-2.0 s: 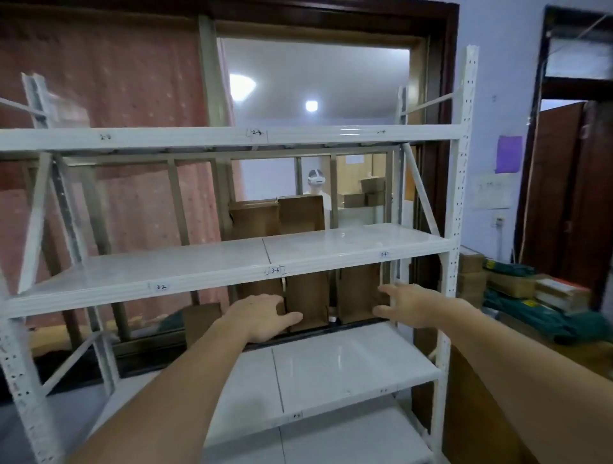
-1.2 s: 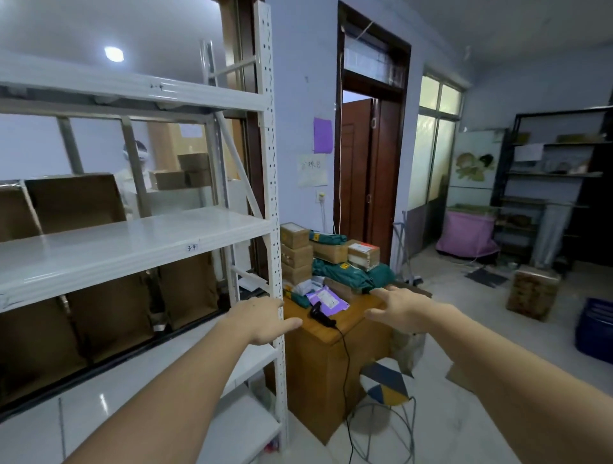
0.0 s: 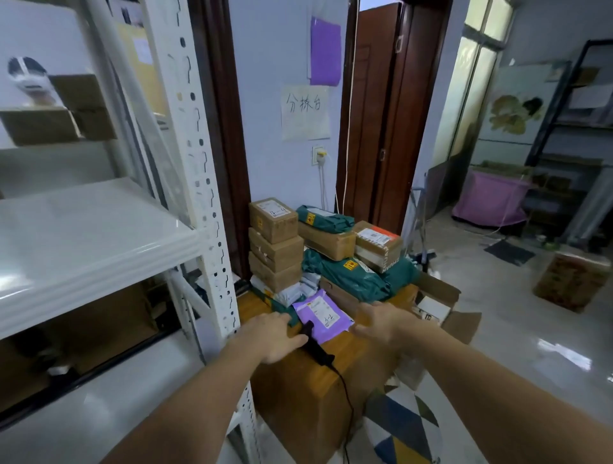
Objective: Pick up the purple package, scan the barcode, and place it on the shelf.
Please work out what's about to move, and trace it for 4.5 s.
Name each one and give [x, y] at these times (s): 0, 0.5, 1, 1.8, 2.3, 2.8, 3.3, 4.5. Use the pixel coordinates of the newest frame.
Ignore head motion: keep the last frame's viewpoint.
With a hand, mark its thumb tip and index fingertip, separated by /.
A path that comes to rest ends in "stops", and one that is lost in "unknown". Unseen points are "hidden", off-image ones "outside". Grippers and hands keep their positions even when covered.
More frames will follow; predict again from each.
purple mailer package: [323, 316] [323, 316] [323, 316] [320, 315] [323, 313] [324, 303] [328, 308] outside
black barcode scanner: [314, 344] [314, 344] [309, 340] [337, 307] [337, 297] [340, 289] [351, 295] outside
left hand: [309, 335]/[287, 312] [300, 309]/[288, 308] [301, 320]/[289, 333] [313, 322]/[310, 325] [315, 321]/[313, 315] [318, 309]/[314, 303] [320, 315]/[315, 308] outside
right hand: [347, 326]/[356, 306] [328, 311]/[333, 297] [314, 345]/[319, 339] [338, 316]/[336, 311] [337, 306]/[337, 301] [340, 299]/[342, 294] [349, 307]/[349, 298] unknown

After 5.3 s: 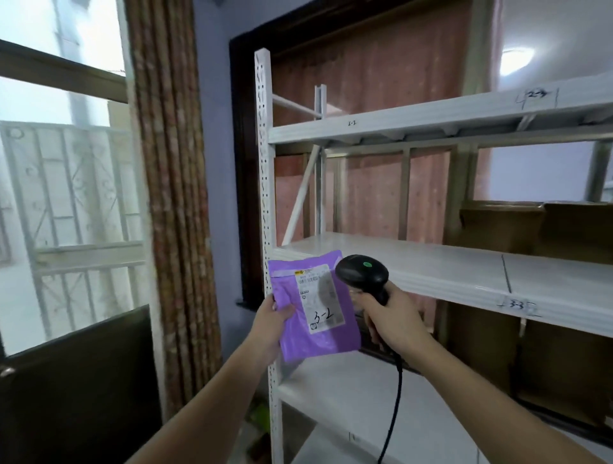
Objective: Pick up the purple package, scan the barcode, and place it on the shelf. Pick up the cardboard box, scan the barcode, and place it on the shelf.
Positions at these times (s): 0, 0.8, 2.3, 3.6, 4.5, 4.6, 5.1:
purple mailer package: [314, 306] [313, 232] hidden hidden hidden hidden hidden
black barcode scanner: [365, 278] [327, 236] [542, 288] hidden hidden hidden hidden
left hand: [293, 309]/[296, 297] [306, 231]/[308, 229] [521, 280]/[529, 277] unknown
right hand: [356, 292]/[357, 291] [323, 242]/[323, 244] [527, 299]/[528, 309] unknown

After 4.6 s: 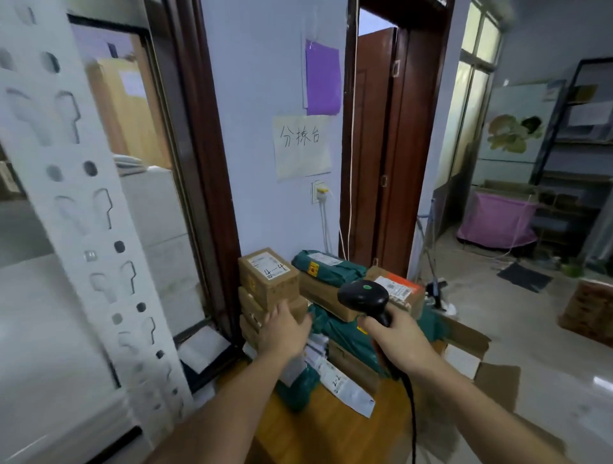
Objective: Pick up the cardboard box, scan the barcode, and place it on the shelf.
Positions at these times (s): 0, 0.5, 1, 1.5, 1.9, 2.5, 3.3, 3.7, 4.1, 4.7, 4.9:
black barcode scanner: [366, 301] [339, 267] [321, 266] [314, 264] [319, 265] [343, 301] [433, 427] hidden hidden hidden hidden
cardboard box marked 4-4: [269, 276] [273, 272] [272, 268] [283, 271] [290, 272] [301, 308] [344, 431] hidden hidden hidden hidden
left hand: [308, 308]/[284, 296] [270, 258]/[242, 285] [276, 267]/[245, 278] [286, 279]/[260, 272] [295, 283]/[269, 272] [310, 321]/[267, 307] [350, 462]/[290, 419] unknown
right hand: [360, 318]/[366, 324] [337, 280]/[340, 284] [318, 280]/[320, 282] [312, 279]/[318, 285] [317, 279]/[319, 279] [342, 326]/[345, 326] outside unknown

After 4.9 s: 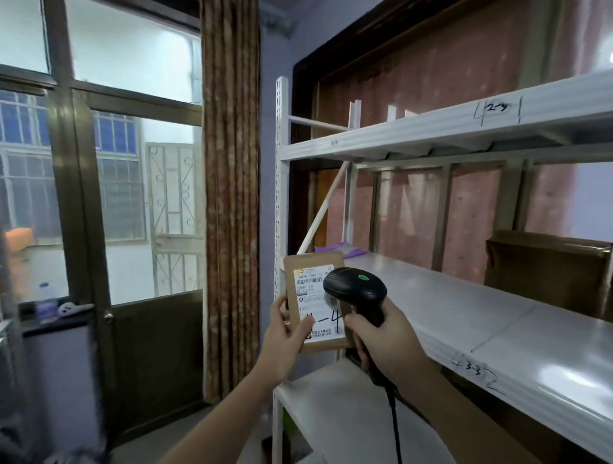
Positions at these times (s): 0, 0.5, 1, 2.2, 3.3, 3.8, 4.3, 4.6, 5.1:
black barcode scanner: [357, 293] [308, 251] [331, 245] [354, 256] outside hidden hidden hidden hidden
cardboard box marked 4-4: [317, 300] [293, 261] [330, 241] [351, 236] hidden hidden hidden hidden hidden
left hand: [313, 315]/[289, 293] [281, 267]/[272, 255] [321, 245]/[317, 235] [356, 254]/[355, 239] outside unknown
right hand: [350, 318]/[351, 310] [301, 264]/[301, 259] [324, 257]/[325, 255] [344, 266]/[347, 267] outside unknown

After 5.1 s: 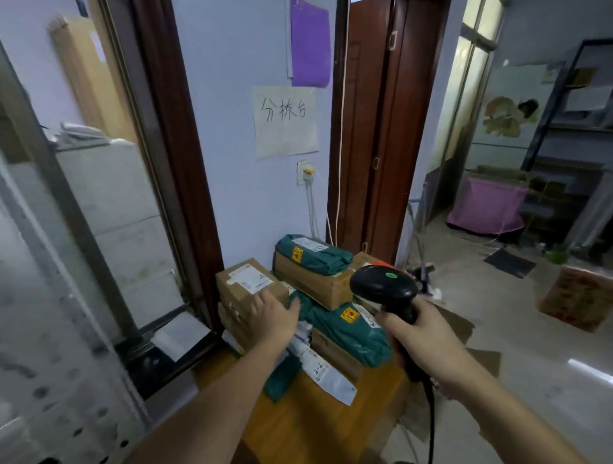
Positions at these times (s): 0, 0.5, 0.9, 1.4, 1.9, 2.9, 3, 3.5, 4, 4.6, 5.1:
black barcode scanner: [385, 290] [334, 274] [321, 271] [310, 283] [316, 285] [386, 333] [397, 341] outside hidden hidden hidden
cardboard box with white label and small sticker: [251, 288] [253, 287] [259, 289] [263, 290] [274, 289] [299, 318] [299, 327] [339, 439] hidden hidden hidden
left hand: [293, 297]/[263, 290] [259, 288]/[226, 314] [269, 296]/[231, 307] [274, 308]/[236, 309] [281, 310]/[243, 304] [307, 364]/[262, 335] [303, 376]/[262, 343] outside/[227, 408] unknown
right hand: [375, 317]/[382, 316] [333, 293]/[334, 291] [321, 292]/[322, 292] [313, 300]/[313, 298] [320, 303]/[322, 304] [377, 368]/[390, 389] [384, 381]/[401, 405] outside unknown

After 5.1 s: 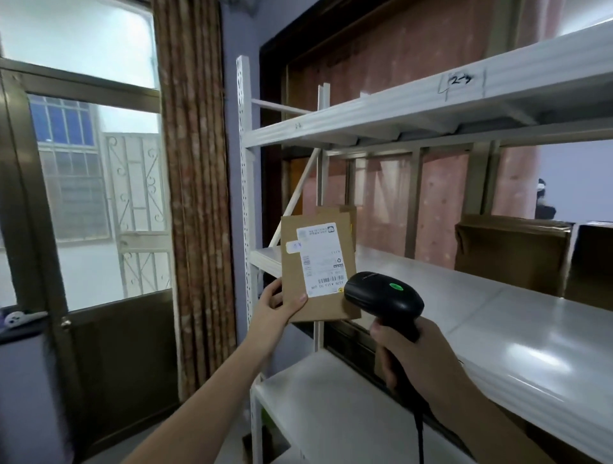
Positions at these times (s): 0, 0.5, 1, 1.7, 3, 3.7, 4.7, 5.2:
black barcode scanner: [386, 302] [347, 263] [358, 253] [346, 255] [471, 386] hidden hidden hidden
cardboard box with white label and small sticker: [319, 266] [315, 233] [336, 232] [328, 225] [329, 225] hidden hidden hidden
left hand: [310, 297]/[289, 278] [314, 259]/[306, 245] [341, 265]/[336, 235] [348, 248]/[337, 248] [517, 352]/[543, 342] unknown
right hand: [372, 328]/[379, 354] [332, 279]/[337, 295] [345, 266]/[349, 283] [333, 267]/[336, 282] [444, 404]/[428, 426] unknown

